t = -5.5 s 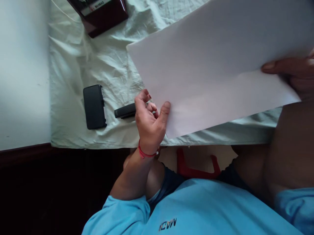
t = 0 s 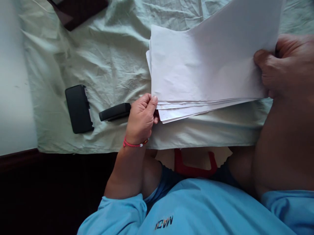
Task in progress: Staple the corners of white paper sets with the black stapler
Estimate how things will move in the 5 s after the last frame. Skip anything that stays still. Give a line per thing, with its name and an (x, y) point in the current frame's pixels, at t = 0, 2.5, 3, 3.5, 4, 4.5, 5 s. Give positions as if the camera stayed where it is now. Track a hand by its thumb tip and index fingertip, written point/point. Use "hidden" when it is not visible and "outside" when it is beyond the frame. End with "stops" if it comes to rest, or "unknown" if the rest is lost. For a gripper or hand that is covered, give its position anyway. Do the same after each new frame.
stack of white paper sheets: (213, 64) (203, 70) (206, 55) (210, 37) (200, 41) (207, 49) (203, 52)
right hand: (258, 60)/(254, 63) (259, 64)/(282, 49) unknown

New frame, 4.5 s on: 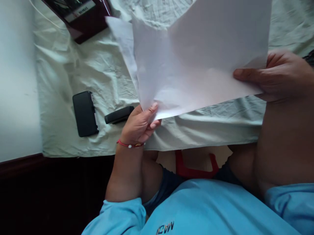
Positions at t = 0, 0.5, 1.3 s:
stack of white paper sheets: (202, 57) (199, 59) (188, 65)
left hand: (162, 100)/(157, 106) (149, 113)/(153, 115) (138, 118)/(152, 115)
right hand: (230, 76)/(232, 71) (222, 71)/(224, 67) (206, 76)/(210, 77)

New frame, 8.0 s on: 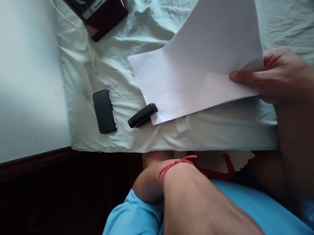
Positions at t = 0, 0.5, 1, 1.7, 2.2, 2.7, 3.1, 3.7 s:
stack of white paper sheets: (201, 69) (203, 69) (201, 65) (202, 79) (236, 97) (241, 94) (238, 90) (240, 82)
black stapler: (143, 116) (143, 116) (143, 116) (154, 116) (172, 124) (166, 129) stops
right hand: (226, 76)/(229, 76) (229, 75)/(228, 77) (229, 79)/(231, 81) (241, 84)/(242, 82) unknown

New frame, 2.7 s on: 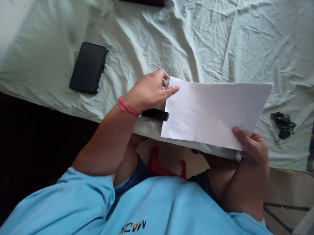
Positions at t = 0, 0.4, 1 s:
stack of white paper sheets: (215, 113) (214, 110) (217, 105)
left hand: (173, 90)/(170, 85) (169, 95)/(176, 88) (172, 98)/(168, 99)
right hand: (232, 128)/(233, 130) (234, 130)/(240, 129) (236, 127)/(242, 126)

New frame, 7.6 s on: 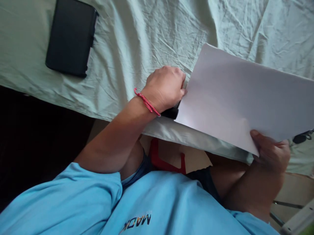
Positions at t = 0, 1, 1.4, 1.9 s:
stack of white paper sheets: (239, 99) (241, 103) (246, 87) (248, 78)
left hand: (183, 91)/(181, 93) (193, 85)/(184, 88) (192, 82)/(191, 80) (198, 71)/(197, 69)

